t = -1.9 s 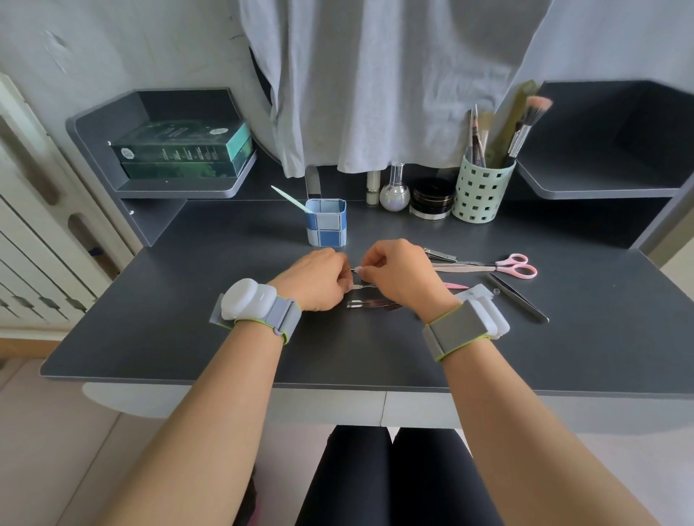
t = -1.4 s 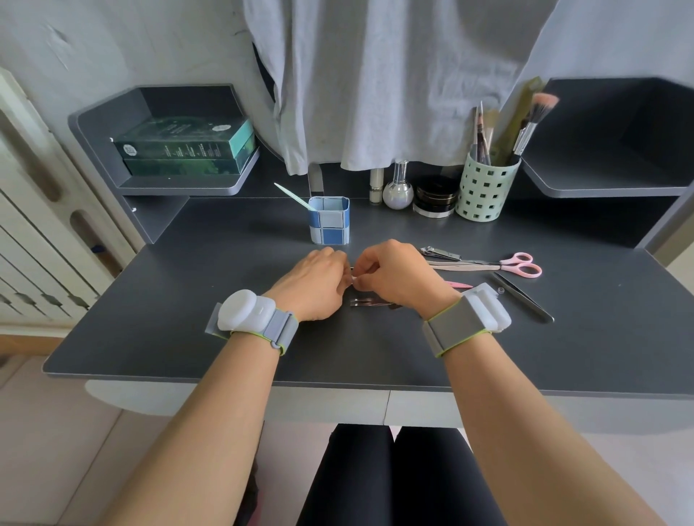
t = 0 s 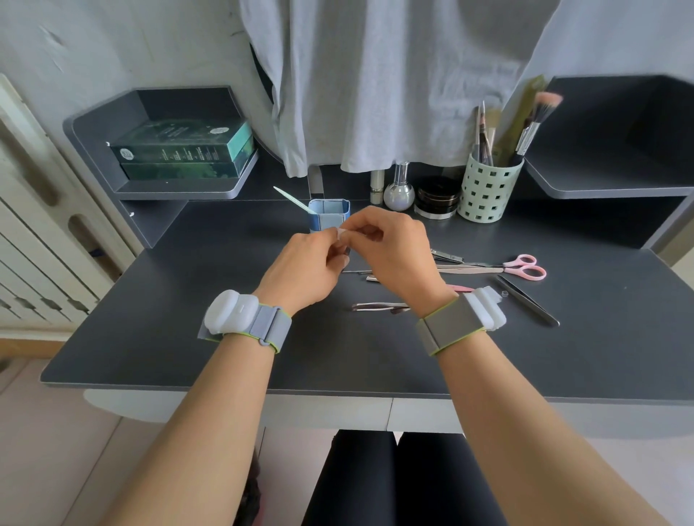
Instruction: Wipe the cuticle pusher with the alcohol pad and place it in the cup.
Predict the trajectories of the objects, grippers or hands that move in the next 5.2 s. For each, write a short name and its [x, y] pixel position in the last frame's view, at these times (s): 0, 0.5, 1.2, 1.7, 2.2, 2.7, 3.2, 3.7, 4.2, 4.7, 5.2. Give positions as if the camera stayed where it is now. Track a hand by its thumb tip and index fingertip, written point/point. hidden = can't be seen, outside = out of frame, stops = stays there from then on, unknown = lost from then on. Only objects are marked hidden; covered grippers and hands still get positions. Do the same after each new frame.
white alcohol pad: [342, 232] [345, 222] hidden hidden [358, 237] [367, 233] [363, 211] [363, 211] [370, 215] [380, 220] [387, 226]
dark metal cuticle pusher: [350, 251] [346, 238] [345, 242] [339, 237] [333, 232] [325, 218] [332, 198] hidden hidden hidden hidden
left hand: [343, 256]/[343, 257] [341, 252]/[341, 256] [339, 245]/[339, 244] [329, 228]/[335, 231] [309, 223]/[318, 228] [300, 206]/[307, 209] [313, 183]/[319, 187] [317, 200]/[322, 201] [324, 213]/[325, 203] [334, 214]/[339, 215] [352, 255]/[354, 260]
right hand: [346, 234]/[343, 232] [349, 223]/[344, 221] [341, 235]/[343, 237] [346, 237]/[348, 235] [357, 236]/[362, 236] [371, 231]/[374, 229] [369, 209]/[369, 209] [367, 209]/[368, 210] [374, 214]/[375, 216] [382, 216]/[383, 218] [385, 222]/[386, 223]

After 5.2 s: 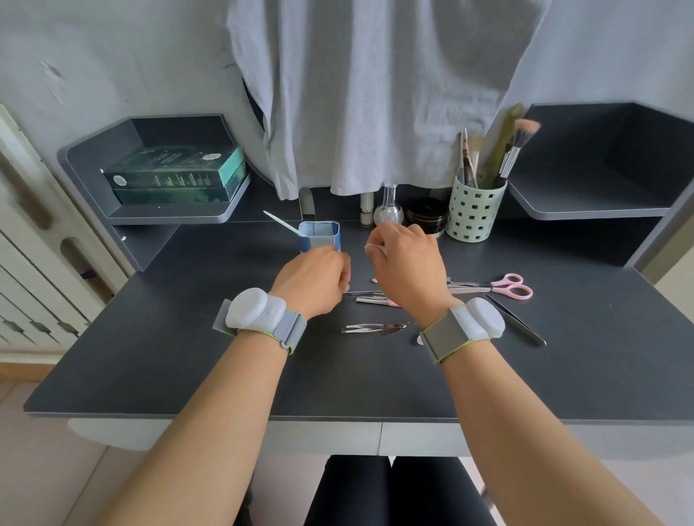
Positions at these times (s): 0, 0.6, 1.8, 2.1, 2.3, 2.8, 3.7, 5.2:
white alcohol pad: [375, 247] [377, 257] [366, 271] [380, 266] [386, 264] [390, 255] [360, 237] [360, 238]
thin metal manicure pick: [360, 292] [360, 293] [349, 275] [358, 272] [358, 271] [354, 259] [363, 249] [323, 217]
left hand: [341, 276]/[343, 281] [334, 286]/[336, 291] [339, 265]/[342, 265] [337, 265]/[341, 267] [337, 266]/[341, 266] [328, 263]/[332, 268] [350, 249]/[352, 256] [297, 199]/[301, 209]
right hand: [373, 243]/[375, 244] [378, 252]/[379, 254] [358, 271]/[354, 267] [372, 268]/[369, 268] [378, 265]/[375, 266] [395, 249]/[392, 252] [362, 235]/[358, 239] [367, 234]/[364, 240]

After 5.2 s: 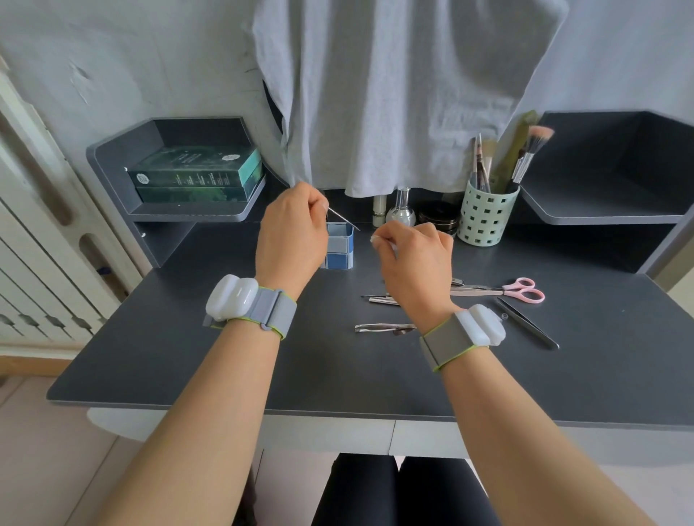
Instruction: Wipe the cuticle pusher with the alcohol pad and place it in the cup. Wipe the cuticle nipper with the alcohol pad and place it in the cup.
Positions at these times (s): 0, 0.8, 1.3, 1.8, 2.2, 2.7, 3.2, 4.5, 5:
white alcohol pad: [375, 239] [378, 231] [384, 233] [399, 239] [401, 247] [409, 258] [417, 249] [386, 267] [395, 267]
tweezer-style metal cuticle nipper: [375, 328] [375, 328] [375, 328] [375, 328] [375, 328] [390, 326] [388, 278] [392, 263] [390, 269]
left hand: [315, 199]/[318, 209] [324, 209]/[324, 215] [329, 212]/[325, 221] [369, 259]/[374, 267] [378, 279]/[380, 290] [376, 313]/[378, 321] [373, 273]/[371, 278] [375, 262]/[376, 266] [384, 266]/[380, 269]
right hand: [382, 235]/[378, 241] [383, 227]/[381, 233] [390, 227]/[387, 234] [404, 235]/[403, 240] [408, 241]/[406, 247] [417, 253]/[412, 256] [418, 247]/[419, 251] [387, 260]/[384, 264] [399, 253]/[398, 259]

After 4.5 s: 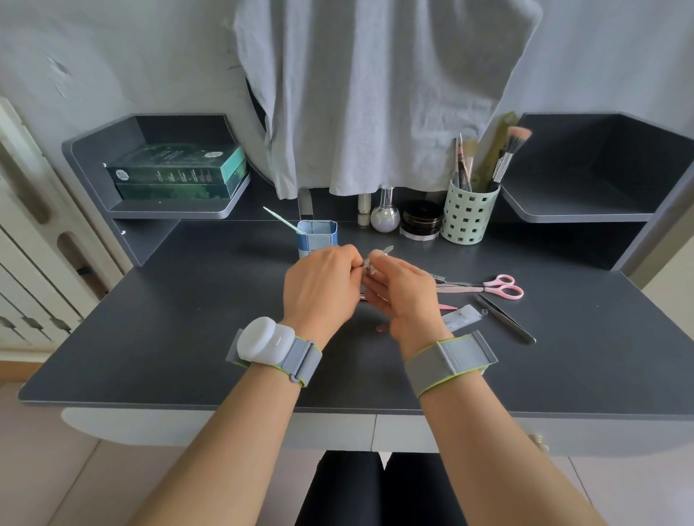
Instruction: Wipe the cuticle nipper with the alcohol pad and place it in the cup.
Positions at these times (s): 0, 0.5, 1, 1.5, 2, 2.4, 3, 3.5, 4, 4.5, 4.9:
white alcohol pad: [369, 264] [377, 264] [378, 262] [381, 249] [374, 245] [374, 257] [383, 259] [388, 248] [374, 251] stops
tweezer-style metal cuticle nipper: [374, 259] [372, 265] [375, 264] [381, 248] [370, 244] [363, 251] [361, 251] [359, 250] [357, 250] [360, 248] [365, 250]
left hand: [357, 259]/[358, 263] [366, 262]/[362, 266] [366, 262]/[363, 266] [367, 258]/[365, 261] [359, 231]/[355, 243] [353, 242]/[359, 252] [342, 241]/[350, 251] [343, 238]/[348, 247] [340, 237]/[345, 248] [347, 240]/[352, 252] [348, 241]/[354, 253]
right hand: [369, 257]/[367, 261] [381, 250]/[380, 256] [384, 249]/[379, 259] [369, 248]/[366, 257] [373, 246]/[370, 250] [365, 251]/[368, 253] [378, 262]/[380, 253] [394, 254]/[388, 238] [385, 253]/[377, 240] [377, 252]/[377, 250] [383, 255]/[384, 254]

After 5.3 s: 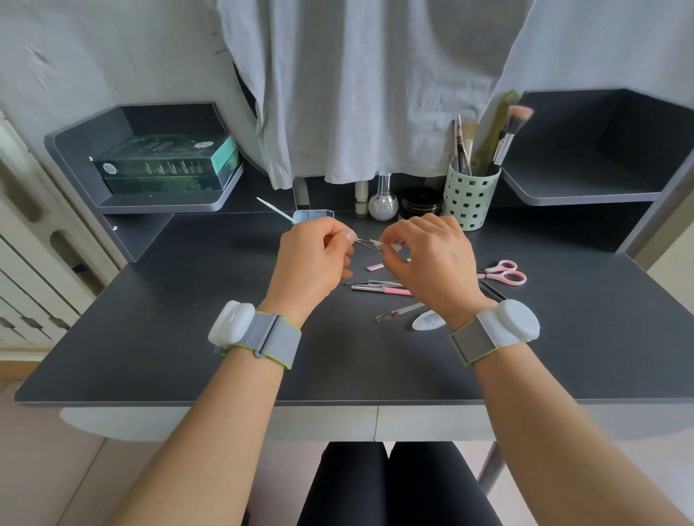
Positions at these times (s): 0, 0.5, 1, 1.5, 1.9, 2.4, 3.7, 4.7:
white alcohol pad: [377, 244] [387, 245] [389, 233] [366, 238] [366, 241] [367, 241] [388, 240] [380, 229]
tweezer-style metal cuticle nipper: [362, 242] [363, 242] [359, 236] [352, 234] [354, 236] [358, 237] [363, 232] [319, 209]
left hand: [344, 231]/[351, 241] [342, 231]/[349, 239] [333, 227]/[339, 232] [331, 227]/[338, 232] [335, 227]/[341, 234] [340, 229]/[348, 236] [335, 225]/[345, 233] [290, 202]/[300, 207]
right hand: [388, 243]/[389, 244] [398, 245]/[399, 246] [401, 231]/[401, 230] [376, 235]/[378, 236] [373, 238]/[377, 240] [377, 238]/[380, 241] [397, 238]/[400, 239] [393, 228]/[393, 230]

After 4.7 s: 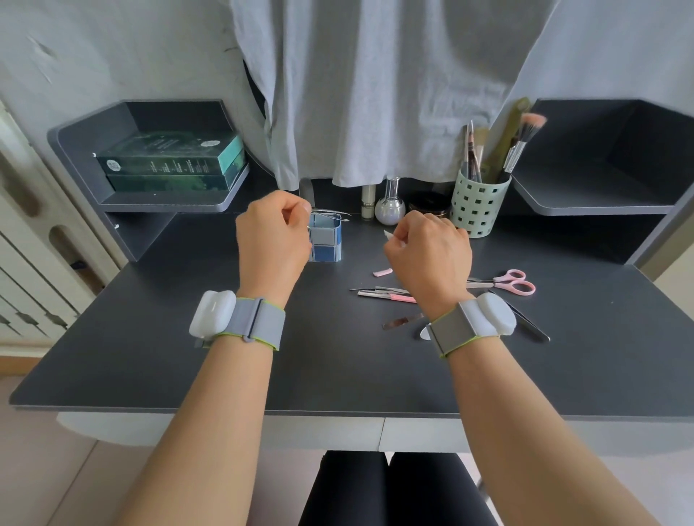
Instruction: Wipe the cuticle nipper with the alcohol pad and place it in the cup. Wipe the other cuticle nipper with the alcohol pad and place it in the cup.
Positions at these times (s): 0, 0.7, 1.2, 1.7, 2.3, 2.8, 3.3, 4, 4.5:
white alcohol pad: [388, 234] [374, 229] [379, 234] [400, 237] [425, 245] [425, 251] [417, 254] [385, 258] [382, 261]
tweezer-style metal cuticle nipper: [327, 214] [312, 223] hidden hidden hidden hidden hidden hidden hidden
flat metal manicure tool: [404, 321] [404, 321] [404, 321] [404, 321] [404, 321] [413, 317] [407, 293] [384, 263] [377, 261]
left hand: [299, 205]/[309, 211] [290, 209]/[305, 213] [309, 217]/[313, 220] [357, 243]/[365, 247] [412, 305]/[409, 305] [400, 321]/[394, 319] [393, 297]/[390, 302] [365, 253]/[367, 257] [362, 254]/[366, 254]
right hand: [402, 234]/[402, 236] [386, 227]/[387, 230] [392, 234]/[390, 236] [412, 237]/[412, 239] [441, 244]/[438, 249] [441, 252]/[438, 255] [429, 256]/[428, 259] [399, 250]/[385, 247] [385, 261]/[382, 258]

